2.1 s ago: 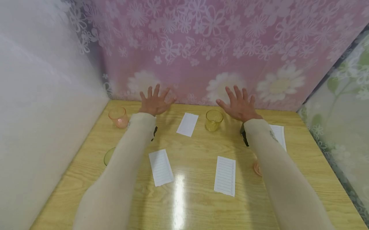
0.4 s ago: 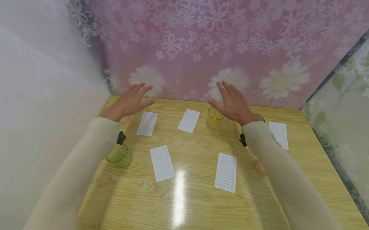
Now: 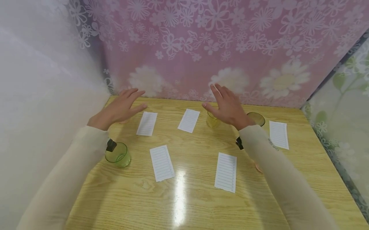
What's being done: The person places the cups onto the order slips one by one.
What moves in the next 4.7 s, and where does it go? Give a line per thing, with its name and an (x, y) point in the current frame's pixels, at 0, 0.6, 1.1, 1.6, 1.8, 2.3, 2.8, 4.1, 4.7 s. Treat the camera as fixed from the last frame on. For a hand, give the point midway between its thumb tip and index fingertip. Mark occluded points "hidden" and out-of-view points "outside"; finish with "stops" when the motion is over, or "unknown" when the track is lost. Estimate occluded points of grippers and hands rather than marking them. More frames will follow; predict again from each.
left hand: (150, 99) (145, 104) (137, 112) (129, 124) (128, 127) (126, 136) (126, 143) (125, 151) (129, 151)

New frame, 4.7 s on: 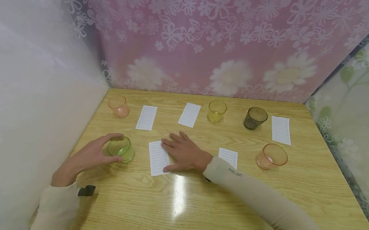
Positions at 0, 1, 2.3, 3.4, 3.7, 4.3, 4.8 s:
green translucent cup: (121, 149) (140, 148) (147, 152) stops
white order slip: (160, 158) (153, 159) (150, 161) stops
left hand: (128, 147) (148, 146) (155, 151) (148, 142) (138, 130) (122, 106) (121, 98)
right hand: (167, 156) (161, 158) (160, 159) (164, 154) (171, 143) (172, 125) (166, 119)

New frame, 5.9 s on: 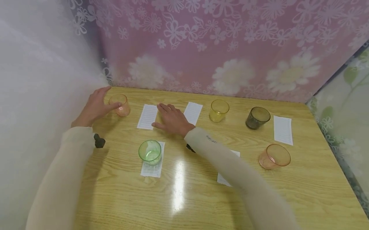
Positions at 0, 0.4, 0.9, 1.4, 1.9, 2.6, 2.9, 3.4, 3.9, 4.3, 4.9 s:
pink translucent cup: (120, 105) (120, 105) (120, 105) (120, 105) (119, 105) (127, 105) (132, 106) (138, 108) (141, 110) (141, 110) (150, 111)
left hand: (121, 95) (122, 95) (124, 99) (124, 100) (124, 100) (132, 100) (137, 102) (144, 104) (146, 107) (146, 107) (146, 94)

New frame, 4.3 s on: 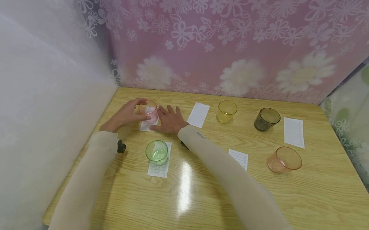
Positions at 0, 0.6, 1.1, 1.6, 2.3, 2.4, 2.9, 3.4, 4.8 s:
pink translucent cup: (149, 111) (157, 113) stops
left hand: (153, 107) (154, 95) (163, 93) (174, 93) (193, 94) (194, 95) (201, 99) (202, 104) (200, 114)

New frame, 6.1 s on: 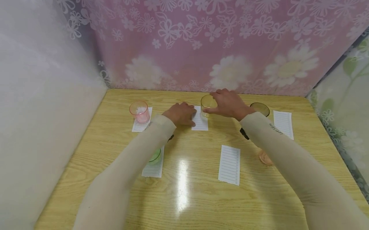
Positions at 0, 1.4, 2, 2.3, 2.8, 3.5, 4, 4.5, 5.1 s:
left hand: (200, 118) (201, 120) (201, 115) (201, 111) (206, 107) (225, 123) (231, 134) (232, 144) (229, 156)
right hand: (211, 103) (207, 109) (209, 102) (214, 102) (226, 103) (247, 111) (263, 117) (272, 125) (277, 137)

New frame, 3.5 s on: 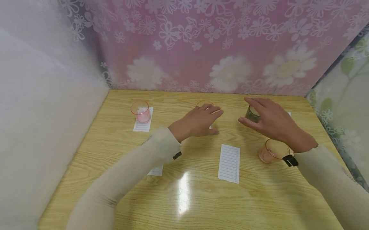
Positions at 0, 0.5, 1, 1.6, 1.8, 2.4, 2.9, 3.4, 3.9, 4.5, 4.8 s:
pink translucent cup: (273, 151) (273, 151) (273, 151) (273, 151) (273, 151) (273, 151) (271, 150) (270, 150) (263, 150) (252, 149) (247, 150)
white order slip: (229, 164) (229, 164) (229, 164) (229, 164) (229, 164) (229, 164) (229, 164) (232, 162) (235, 159) (240, 158) (240, 158)
left hand: (225, 122) (230, 133) (231, 142) (229, 154) (228, 157) (227, 159) (227, 159) (230, 157) (232, 156) (236, 155) (236, 154)
right hand: (246, 110) (261, 116) (271, 124) (276, 136) (278, 139) (278, 147) (277, 148) (273, 146) (266, 146) (257, 147) (252, 148)

